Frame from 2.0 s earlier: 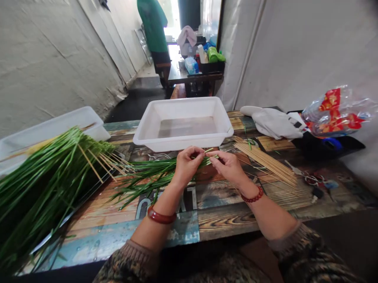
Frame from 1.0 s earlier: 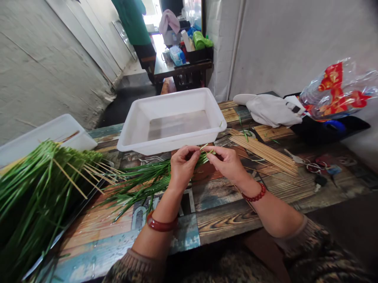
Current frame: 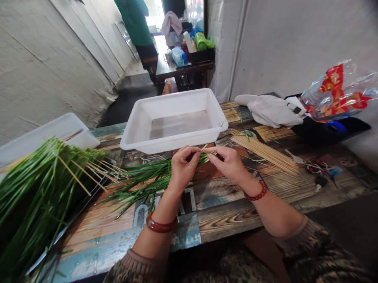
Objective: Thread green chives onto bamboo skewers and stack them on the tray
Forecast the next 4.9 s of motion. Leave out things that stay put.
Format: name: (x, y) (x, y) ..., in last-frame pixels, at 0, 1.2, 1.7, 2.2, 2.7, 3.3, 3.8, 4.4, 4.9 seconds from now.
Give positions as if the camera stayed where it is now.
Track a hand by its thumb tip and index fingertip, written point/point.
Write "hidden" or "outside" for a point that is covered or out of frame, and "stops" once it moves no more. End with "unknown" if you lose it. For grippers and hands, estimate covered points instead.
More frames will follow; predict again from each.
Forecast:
bamboo skewer: (228, 179) (232, 184) (232, 183) (231, 180) (238, 180) (252, 174) (248, 199) (245, 197) (240, 190)
small bunch of green chives: (158, 179) (159, 181) (159, 182) (159, 182) (177, 171) (182, 152) (172, 194) (168, 194) (166, 192)
left hand: (201, 152)/(203, 154) (207, 157)/(209, 157) (208, 159)/(205, 164) (208, 159)/(205, 164) (191, 152)/(193, 147) (147, 168)/(154, 155) unknown
right hand: (209, 156)/(202, 152) (207, 153)/(208, 148) (209, 152)/(209, 157) (208, 151)/(209, 159) (215, 153)/(217, 157) (247, 137)/(249, 139) (217, 167)/(220, 170) (217, 168)/(218, 169) (216, 165)/(213, 165)

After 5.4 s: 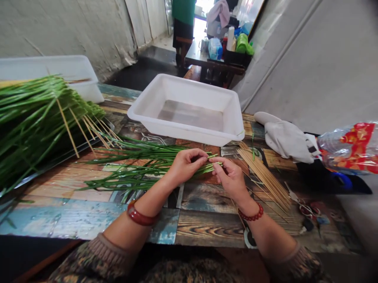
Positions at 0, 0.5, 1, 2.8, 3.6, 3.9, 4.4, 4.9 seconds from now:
left hand: (206, 159)/(209, 161) (208, 160)/(211, 161) (209, 161)/(210, 162) (211, 165)/(212, 170) (201, 159)/(200, 163) (203, 158)/(208, 156) (204, 160)/(209, 160) (205, 159)/(211, 158)

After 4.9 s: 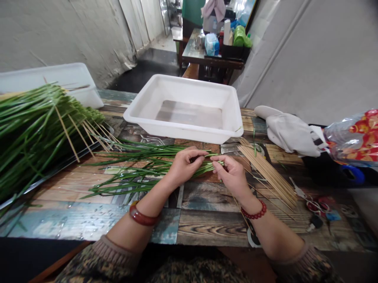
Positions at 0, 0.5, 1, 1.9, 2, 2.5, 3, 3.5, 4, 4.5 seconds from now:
left hand: (203, 157)/(209, 156) (204, 158)/(209, 158) (204, 158)/(210, 157) (205, 159)/(211, 159) (206, 159)/(211, 160) (205, 158)/(209, 159) (209, 161)/(213, 163) (207, 166)/(205, 170) (200, 162)/(201, 164) (200, 158)/(203, 157)
right hand: (213, 162)/(211, 161) (214, 162)/(211, 158) (214, 162)/(210, 157) (214, 162)/(210, 159) (214, 162)/(211, 158) (213, 163)/(213, 155) (214, 162)/(216, 161) (212, 162)/(212, 165) (210, 169)/(210, 172) (212, 164)/(209, 164)

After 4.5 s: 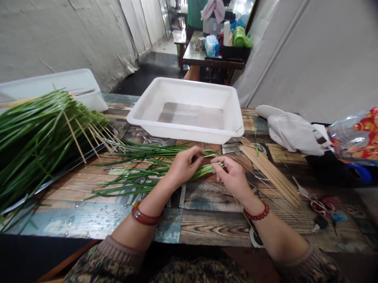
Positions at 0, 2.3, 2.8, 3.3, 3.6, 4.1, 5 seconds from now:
bamboo skewer: (236, 200) hidden (235, 199) (234, 202) (231, 207) (232, 207) (234, 200)
left hand: (201, 158)/(204, 157) (208, 162)/(210, 167) (209, 165)/(209, 168) (200, 159)/(202, 160) (194, 155)/(198, 155) (198, 154)/(198, 157) (206, 160)/(208, 161)

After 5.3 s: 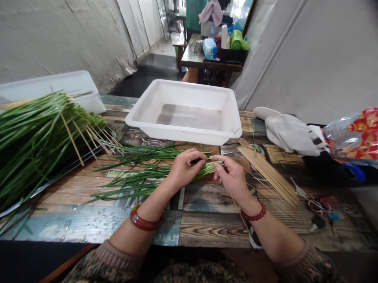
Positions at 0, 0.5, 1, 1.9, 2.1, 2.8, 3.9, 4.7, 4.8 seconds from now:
small bunch of green chives: (157, 179) (158, 180) (159, 179) (159, 179) (160, 178) (158, 181) (158, 180) (154, 185) (167, 182)
left hand: (204, 160)/(207, 163) (205, 158)/(206, 163) (207, 160)/(208, 165) (208, 160)/(209, 164) (208, 161)/(210, 165) (206, 160)/(207, 165) (201, 159)/(206, 155) (195, 154)/(199, 156) (183, 145)/(186, 146)

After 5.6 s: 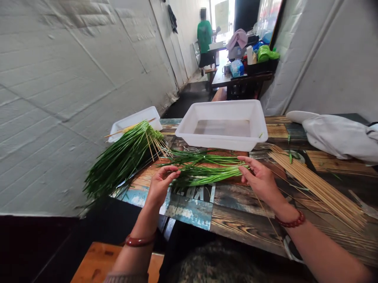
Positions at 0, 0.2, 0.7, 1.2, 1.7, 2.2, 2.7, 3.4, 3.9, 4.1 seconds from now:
bamboo skewer: (261, 206) (262, 207) (260, 203) (261, 198) (257, 194) (259, 196) stops
left hand: (178, 172)/(176, 170) (170, 167)/(169, 163) (210, 147)/(216, 145) (233, 157)/(235, 157) (229, 153)/(232, 156) (233, 155)/(237, 156) (234, 158)/(237, 161) stops

